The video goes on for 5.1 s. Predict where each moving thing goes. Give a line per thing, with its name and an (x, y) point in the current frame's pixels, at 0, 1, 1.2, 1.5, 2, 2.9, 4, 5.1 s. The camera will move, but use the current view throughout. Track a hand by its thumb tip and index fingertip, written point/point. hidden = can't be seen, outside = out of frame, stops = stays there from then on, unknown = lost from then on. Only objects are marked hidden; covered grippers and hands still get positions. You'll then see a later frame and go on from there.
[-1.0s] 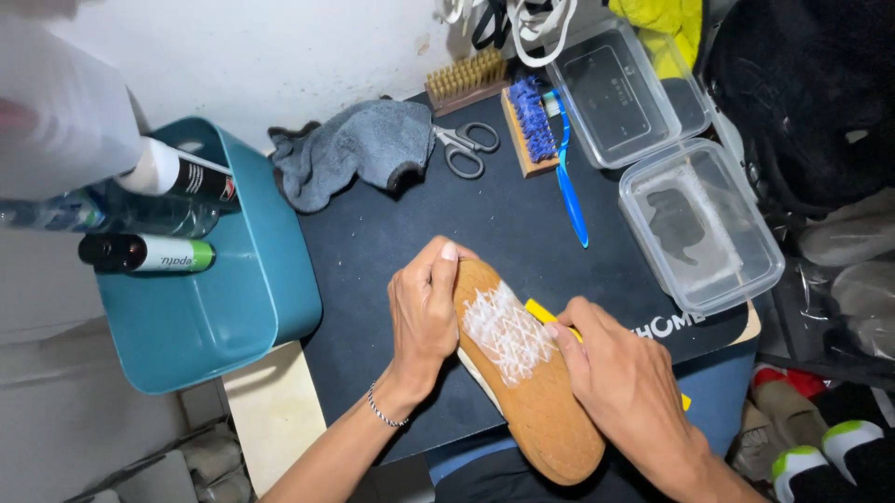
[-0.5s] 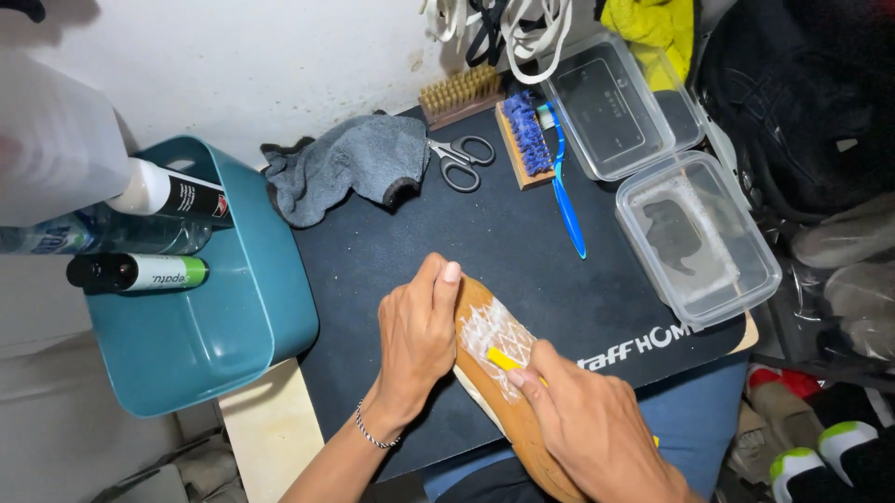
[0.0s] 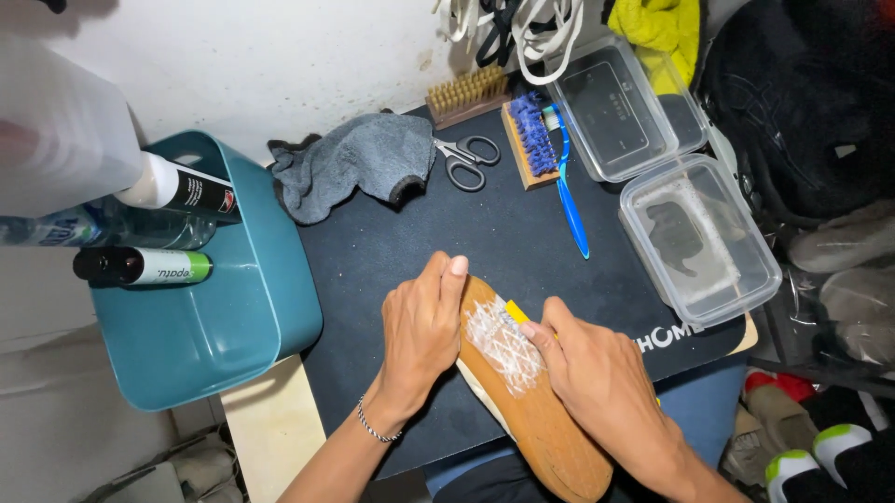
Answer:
sneaker with tan rubber sole: (531, 391) (528, 395) (527, 395) (524, 393) (517, 390) (522, 390) (477, 364) (451, 354)
yellow toothbrush: (576, 355) (562, 341) (560, 339) (574, 362) (586, 417) (605, 386) (539, 277) hidden
left hand: (458, 264)/(444, 304) (453, 267)/(444, 306) (454, 267)/(444, 304) (455, 266)/(443, 303) (453, 266)/(442, 306) (454, 267)/(442, 304) (339, 252)/(427, 255) (317, 228)/(414, 235)
right hand: (532, 328)/(561, 347) (508, 315)/(540, 332) (510, 315)/(541, 332) (519, 340)/(551, 356) (530, 399)/(556, 399) (544, 363)/(573, 374) (527, 243)/(523, 237) (447, 227)/(452, 187)

